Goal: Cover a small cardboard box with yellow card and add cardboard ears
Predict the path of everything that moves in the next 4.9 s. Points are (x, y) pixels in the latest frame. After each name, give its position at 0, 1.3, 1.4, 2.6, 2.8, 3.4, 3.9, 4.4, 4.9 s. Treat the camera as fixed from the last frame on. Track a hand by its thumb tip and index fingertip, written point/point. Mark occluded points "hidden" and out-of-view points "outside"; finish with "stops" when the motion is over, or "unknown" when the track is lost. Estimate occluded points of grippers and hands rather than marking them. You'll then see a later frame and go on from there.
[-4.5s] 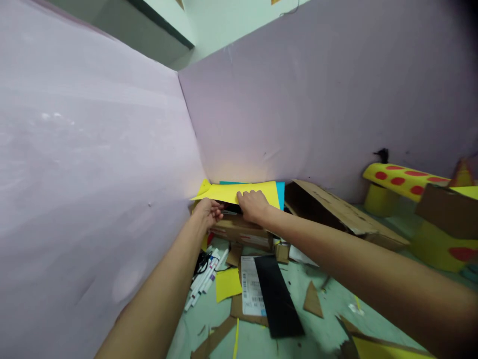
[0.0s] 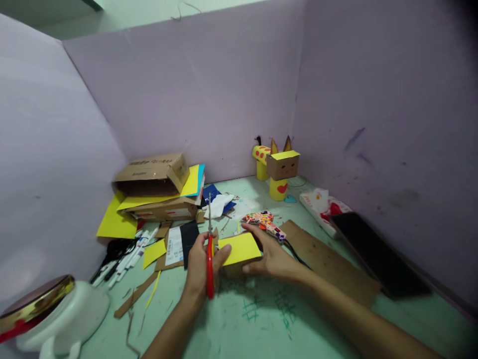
red and yellow scissors: (210, 244) (201, 261) (201, 259) (206, 259) (216, 254) (220, 256) (219, 257) (221, 260) (222, 264)
small cardboard box with yellow top: (238, 253) (239, 251) (239, 250) (262, 255) (269, 249) (267, 263) stops
left hand: (231, 244)/(217, 236) (216, 246)/(215, 250) (217, 246)/(215, 250) (209, 255)/(207, 239) (211, 262)/(213, 240) (209, 262)/(220, 234) (212, 266)/(220, 237) (215, 269)/(223, 242) (215, 272)/(225, 251)
right hand: (244, 273)/(242, 224) (241, 267)/(245, 228) (242, 269)/(244, 228) (254, 240)/(247, 236) (258, 236)/(252, 231) (254, 253)/(251, 228) (252, 255)/(246, 232) (252, 252)/(253, 226) (253, 253)/(252, 223)

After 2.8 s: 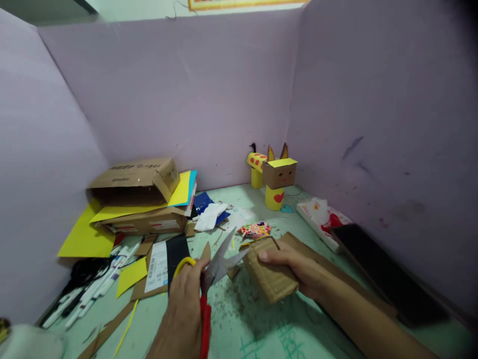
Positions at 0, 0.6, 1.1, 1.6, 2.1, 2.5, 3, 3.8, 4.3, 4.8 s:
red and yellow scissors: (207, 279) (212, 282) (211, 283) (213, 287) (215, 291) (186, 269) (145, 294) (156, 283) stops
small cardboard box with yellow top: (270, 269) (267, 286) (268, 286) (269, 285) (269, 282) (261, 268) (245, 279) (236, 276) (244, 278) (238, 271)
left hand: (201, 289)/(204, 260) (199, 287)/(213, 252) (202, 292)/(213, 256) (206, 296)/(216, 263) (205, 301)/(218, 273) (180, 276)/(184, 263) (182, 268)/(178, 252) (222, 269)/(224, 239) (231, 271)/(233, 247) (236, 281)/(223, 253)
right hand: (258, 255)/(250, 247) (253, 277)/(248, 242) (252, 280)/(243, 249) (250, 275)/(250, 240) (252, 275)/(249, 236) (266, 266)/(250, 230) (263, 305)/(239, 264) (234, 287)/(226, 241) (233, 308)/(246, 233) (239, 299)/(248, 229)

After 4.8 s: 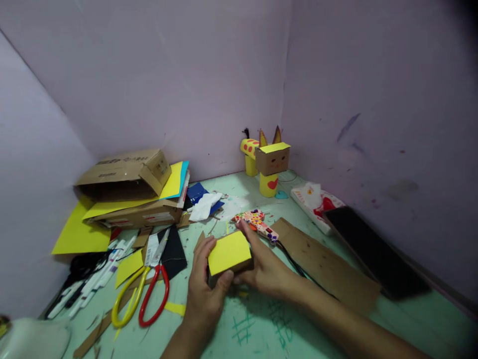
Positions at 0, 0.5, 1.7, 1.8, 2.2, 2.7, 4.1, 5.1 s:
red and yellow scissors: (149, 274) (149, 274) (142, 261) (135, 256) (193, 271) (194, 277) (203, 276) (148, 265)
small cardboard box with yellow top: (230, 258) (231, 257) (244, 235) (244, 236) (242, 243) (245, 240) (245, 246) (231, 243)
left hand: (228, 268)/(215, 242) (230, 267)/(210, 235) (139, 271)/(126, 263) (143, 260)/(129, 256) (192, 277)/(190, 254) (195, 279)/(196, 257) (197, 286)/(194, 254) (149, 272)/(143, 254)
right hand: (230, 285)/(240, 217) (230, 287)/(238, 220) (251, 249)/(250, 216) (252, 249)/(250, 218) (254, 258)/(247, 226) (254, 256)/(248, 224) (253, 263)/(249, 230) (242, 264)/(241, 225)

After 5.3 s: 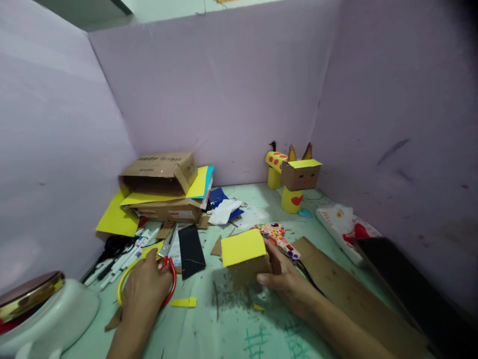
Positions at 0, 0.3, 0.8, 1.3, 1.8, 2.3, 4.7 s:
red and yellow scissors: (161, 259) (155, 268) stops
small cardboard box with yellow top: (245, 255) (245, 264) (244, 258) (250, 261) (253, 193) (255, 197) (255, 197)
left hand: (162, 263)/(159, 254) (207, 260)/(202, 238) (242, 272)/(245, 249) (240, 280)/(236, 244) (191, 257)/(193, 242) (220, 251)/(220, 239) (138, 243)/(141, 245)
right hand: (259, 280)/(250, 237) (257, 284)/(251, 246) (257, 269)/(245, 236) (259, 275)/(245, 246) (254, 198)/(257, 184) (236, 209)/(239, 209) unknown

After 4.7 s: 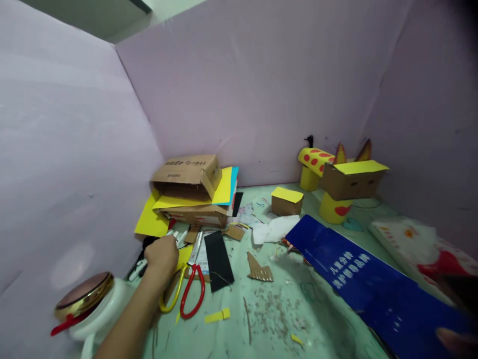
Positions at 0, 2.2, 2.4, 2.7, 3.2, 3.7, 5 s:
blue printed cardboard piece: hidden (331, 262) (303, 260) (272, 245) stops
cardboard triangle ear: (252, 263) (252, 263) (252, 263) (252, 263) (250, 264) (260, 270) (273, 318)
taped cardboard triangle ear: (262, 274) (262, 274) (262, 274) (262, 274) (266, 272) (270, 269) (276, 322)
small rectangular cardboard scrap: (235, 232) (235, 232) (235, 232) (235, 232) (235, 232) (212, 247) hidden
left hand: (170, 248)/(173, 249) (228, 267)/(232, 249) (216, 264)/(222, 250) (218, 261)/(221, 257) (211, 258)/(214, 245) (214, 252)/(218, 255) outside

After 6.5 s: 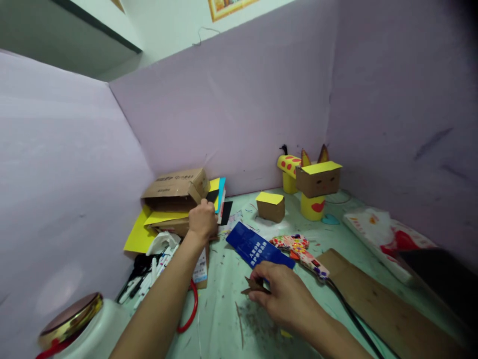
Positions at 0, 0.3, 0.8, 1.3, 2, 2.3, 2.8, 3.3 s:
blue printed cardboard piece: (258, 248) (258, 248) (258, 248) (258, 248) (258, 248) (258, 248) (258, 250) (252, 281)
cardboard triangle ear: (252, 289) (244, 279) (237, 272) (254, 283) (259, 286) (260, 288) (233, 269) (242, 292)
taped cardboard triangle ear: (256, 283) (258, 270) (253, 272) (258, 283) (262, 284) (262, 293) (234, 274) (243, 296)
left hand: (210, 212)/(211, 211) (219, 209)/(218, 214) (240, 275)/(238, 280) (257, 288)/(257, 293) (264, 294)/(263, 302) (257, 289)/(256, 297) (232, 275)/(230, 279) (239, 277)/(236, 280)
right hand: (252, 293)/(253, 292) (248, 277)/(258, 280) (240, 280)/(249, 282) (256, 290)/(254, 299) (260, 290)/(257, 296) (271, 274)/(269, 275) (282, 258)/(278, 255) (268, 311)/(267, 304)

